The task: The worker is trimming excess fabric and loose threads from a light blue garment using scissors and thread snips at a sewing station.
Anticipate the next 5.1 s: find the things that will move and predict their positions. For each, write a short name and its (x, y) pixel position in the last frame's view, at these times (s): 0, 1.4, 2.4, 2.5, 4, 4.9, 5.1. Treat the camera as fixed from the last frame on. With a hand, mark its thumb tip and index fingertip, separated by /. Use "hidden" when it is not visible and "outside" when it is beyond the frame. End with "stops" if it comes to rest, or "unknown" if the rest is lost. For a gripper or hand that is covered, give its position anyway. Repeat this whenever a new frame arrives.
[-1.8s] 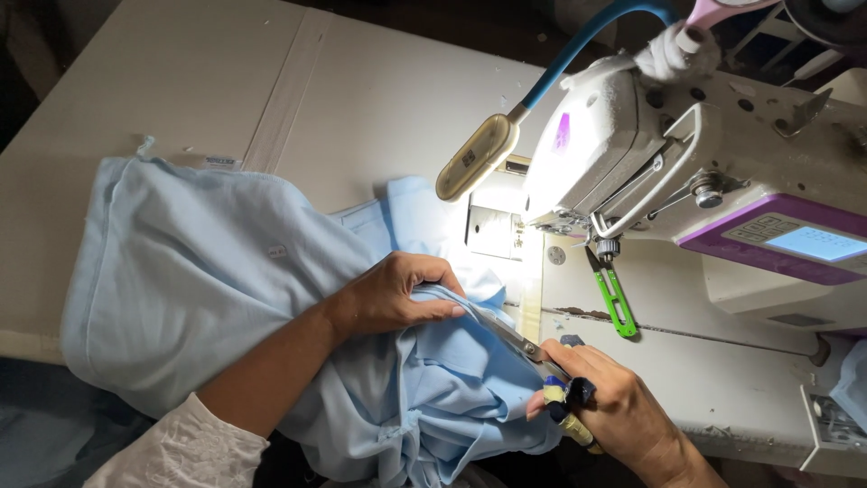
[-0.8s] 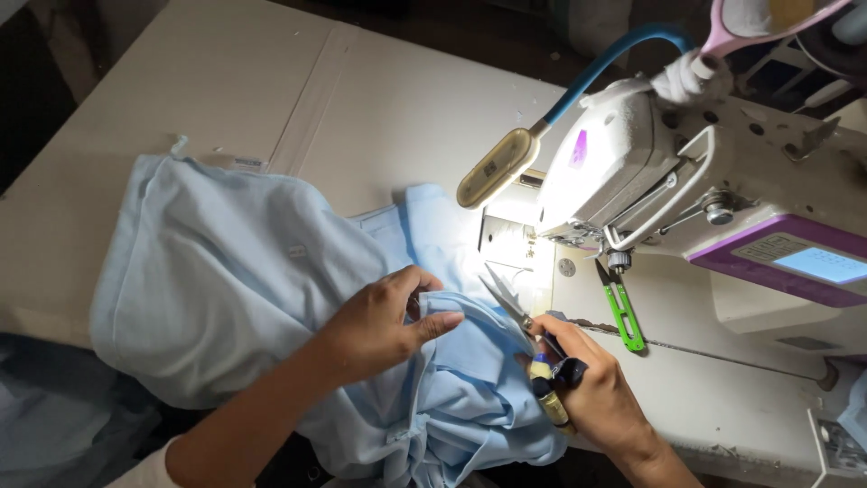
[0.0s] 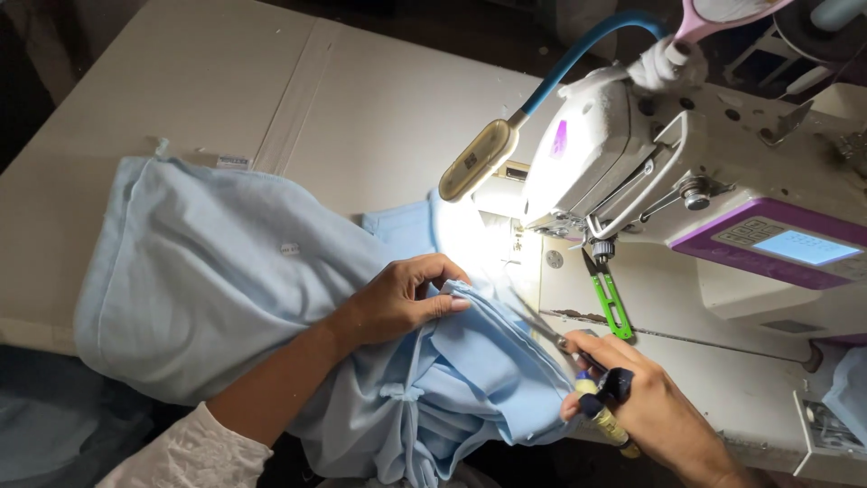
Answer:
scissors with wrapped blue handles: (576, 363) (538, 357) (524, 348) (525, 348) (522, 345) (657, 337) (667, 321)
left hand: (465, 305)/(467, 297) (462, 305)/(468, 299) (465, 315)/(465, 310) (464, 317)/(465, 313) (464, 323)/(450, 310) (462, 295)/(472, 289) (459, 291)/(470, 287)
right hand: (573, 408)/(562, 341) (518, 402)/(534, 359) (504, 398)/(524, 357) (507, 404)/(523, 354) (503, 397)/(517, 348) (626, 363)/(652, 314) (651, 343)/(673, 294)

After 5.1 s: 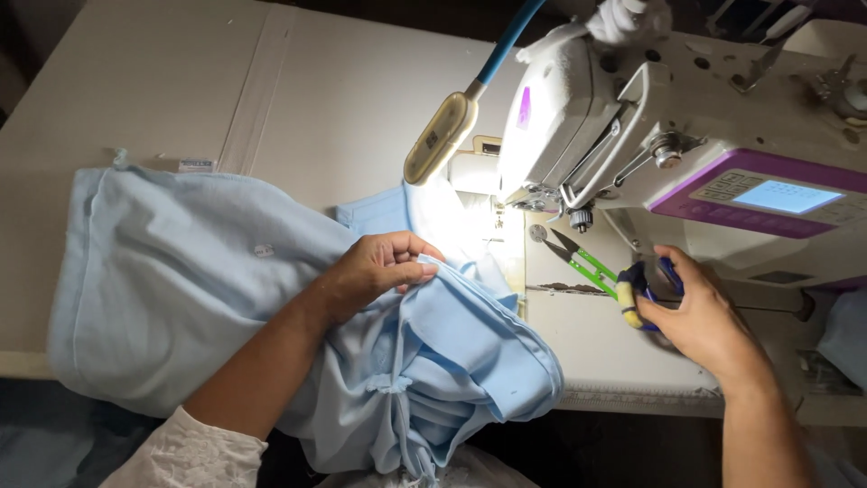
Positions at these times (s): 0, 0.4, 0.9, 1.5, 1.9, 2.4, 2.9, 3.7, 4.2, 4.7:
light blue garment: (271, 301) (260, 294) (149, 239) (174, 237) (258, 316) (250, 315) (242, 315) (273, 285) (272, 306) (271, 309)
scissors with wrapped blue handles: (645, 278) (643, 300) stops
left hand: (434, 271)/(447, 265) (384, 285)/(391, 273) (31, 27)/(5, 7) outside (342, 181)/(348, 182) (428, 310)/(417, 238) (411, 281)/(415, 239) (429, 312)/(436, 305) (422, 309)/(431, 278) (415, 281)/(419, 282)
right hand: (635, 302)/(653, 251) (458, 302)/(438, 265) (467, 321)/(473, 261) (363, 474)/(339, 439) (471, 369)/(462, 345) (455, 282)/(441, 243) (464, 293)/(457, 270) (492, 280)/(484, 270) (483, 268)/(477, 293) (480, 280)/(414, 297)

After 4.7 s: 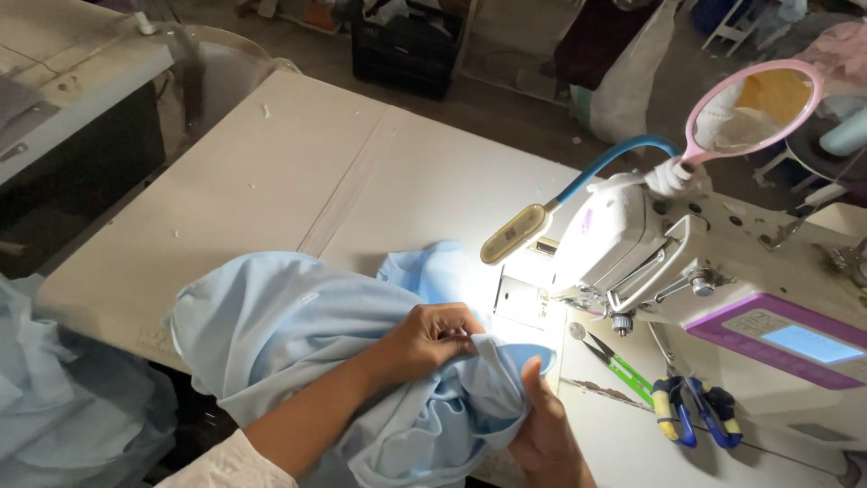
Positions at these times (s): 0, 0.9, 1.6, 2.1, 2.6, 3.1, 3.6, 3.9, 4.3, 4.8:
left hand: (477, 347)/(482, 349) (520, 347)/(526, 313) (518, 348)/(522, 334) (514, 364)/(522, 351) (495, 348)/(507, 358) (487, 351)/(500, 359) (504, 367)/(506, 361) (493, 347)/(495, 345) (497, 340)/(491, 344) (442, 241)/(437, 216)
right hand: (534, 359)/(468, 364) (569, 356)/(573, 342) (538, 368)/(539, 353) (531, 387)/(537, 367) (530, 403)/(537, 377) (521, 372)/(529, 349) (521, 381)/(529, 363) (529, 371)/(530, 359) (520, 350)/(517, 339) (478, 391)/(473, 357)

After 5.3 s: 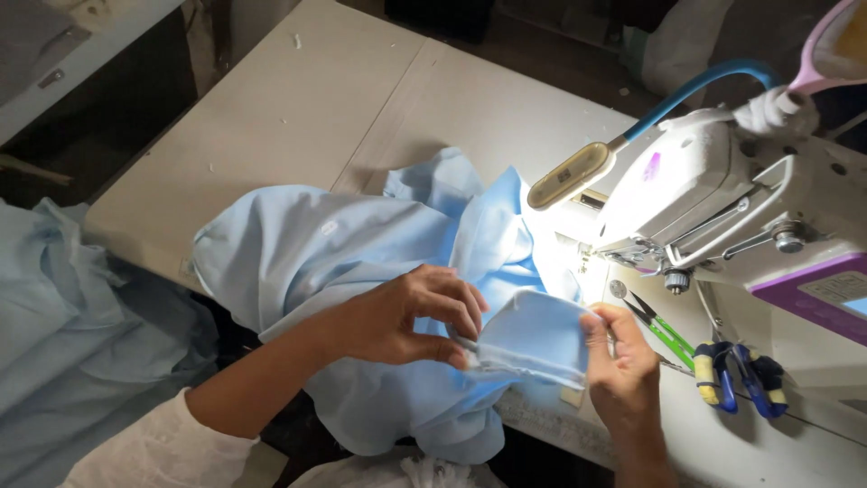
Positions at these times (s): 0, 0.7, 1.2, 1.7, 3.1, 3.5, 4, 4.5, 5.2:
light blue garment: (386, 291) (386, 304) (383, 302) (380, 301) (376, 309) stops
left hand: (470, 369)/(466, 348) (509, 359)/(508, 347) (518, 358)/(513, 350) (519, 351)/(512, 340) (511, 327)/(531, 315) (500, 332)/(538, 317) (524, 317)/(523, 303) (537, 345)/(536, 333) (544, 340)/(538, 331)
right hand: (591, 320)/(582, 322) (554, 365)/(542, 356) (530, 362)/(531, 354) (541, 363)/(541, 363) (538, 353)/(545, 353) (548, 354)/(557, 352) (546, 347)/(542, 345) (569, 337)/(554, 339) (553, 342)/(545, 330)

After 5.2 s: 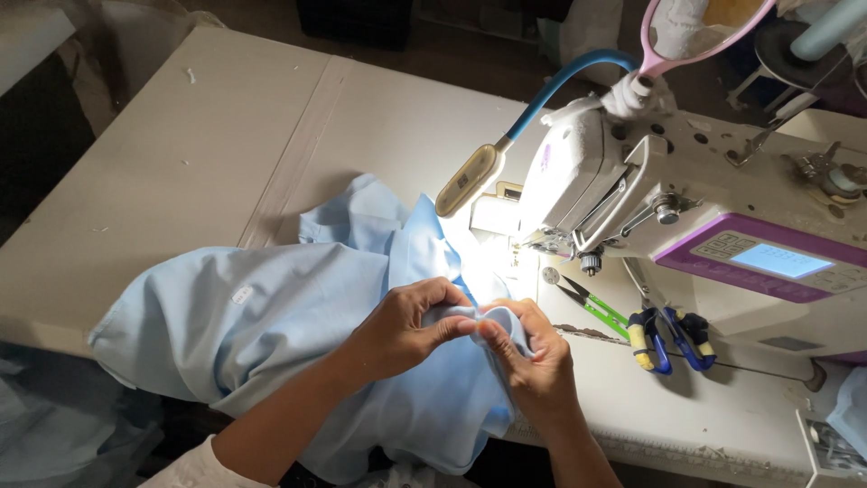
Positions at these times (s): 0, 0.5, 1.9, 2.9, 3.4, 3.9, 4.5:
light blue garment: (314, 332) (309, 332) (297, 341) (304, 332) (202, 125) (238, 260) (267, 277)
left hand: (475, 325)/(471, 318) (460, 333)/(444, 328) (443, 296)/(449, 278) (272, 190)/(281, 182) (334, 177)/(357, 174) (413, 319)/(427, 328) (479, 299)/(478, 289)
right hand: (485, 325)/(479, 317) (469, 318)/(466, 321) (449, 388)/(434, 365) (337, 257)/(354, 273) (423, 228)/(446, 235) (437, 339)/(432, 341) (469, 366)/(479, 320)

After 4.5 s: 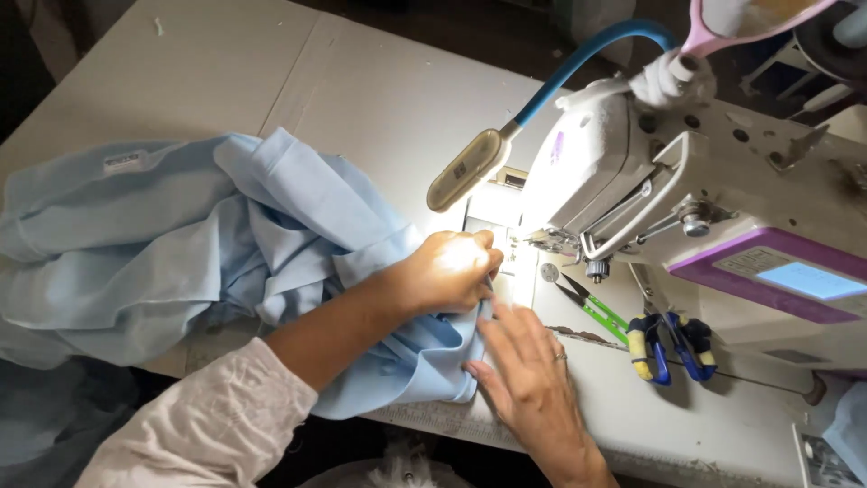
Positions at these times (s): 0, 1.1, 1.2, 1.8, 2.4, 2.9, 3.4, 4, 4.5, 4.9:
light blue garment: (251, 258) (290, 227) (293, 227) (403, 235) (412, 235) (414, 236) (323, 234) stops
tiny clothing label: hidden hidden hidden hidden hidden (818, 467) (573, 394) (559, 378) (547, 363) (546, 369)
left hand: (483, 289)/(484, 278) (501, 231)/(505, 226) (501, 232)/(512, 223) (453, 342)/(478, 315) (438, 351)/(470, 308) (450, 360)/(480, 310) (564, 414)/(573, 397) (520, 352)/(516, 361) (543, 363)/(542, 369) (548, 374)/(548, 379)
right hand: (470, 366)/(484, 318) (482, 319)/(499, 280) (482, 319)/(498, 281) (636, 440)/(631, 430) (779, 466)/(786, 472) (815, 472)/(818, 470) (606, 423)/(581, 409) (580, 381)/(581, 365) (549, 381)/(552, 357) (551, 384)/(548, 369)

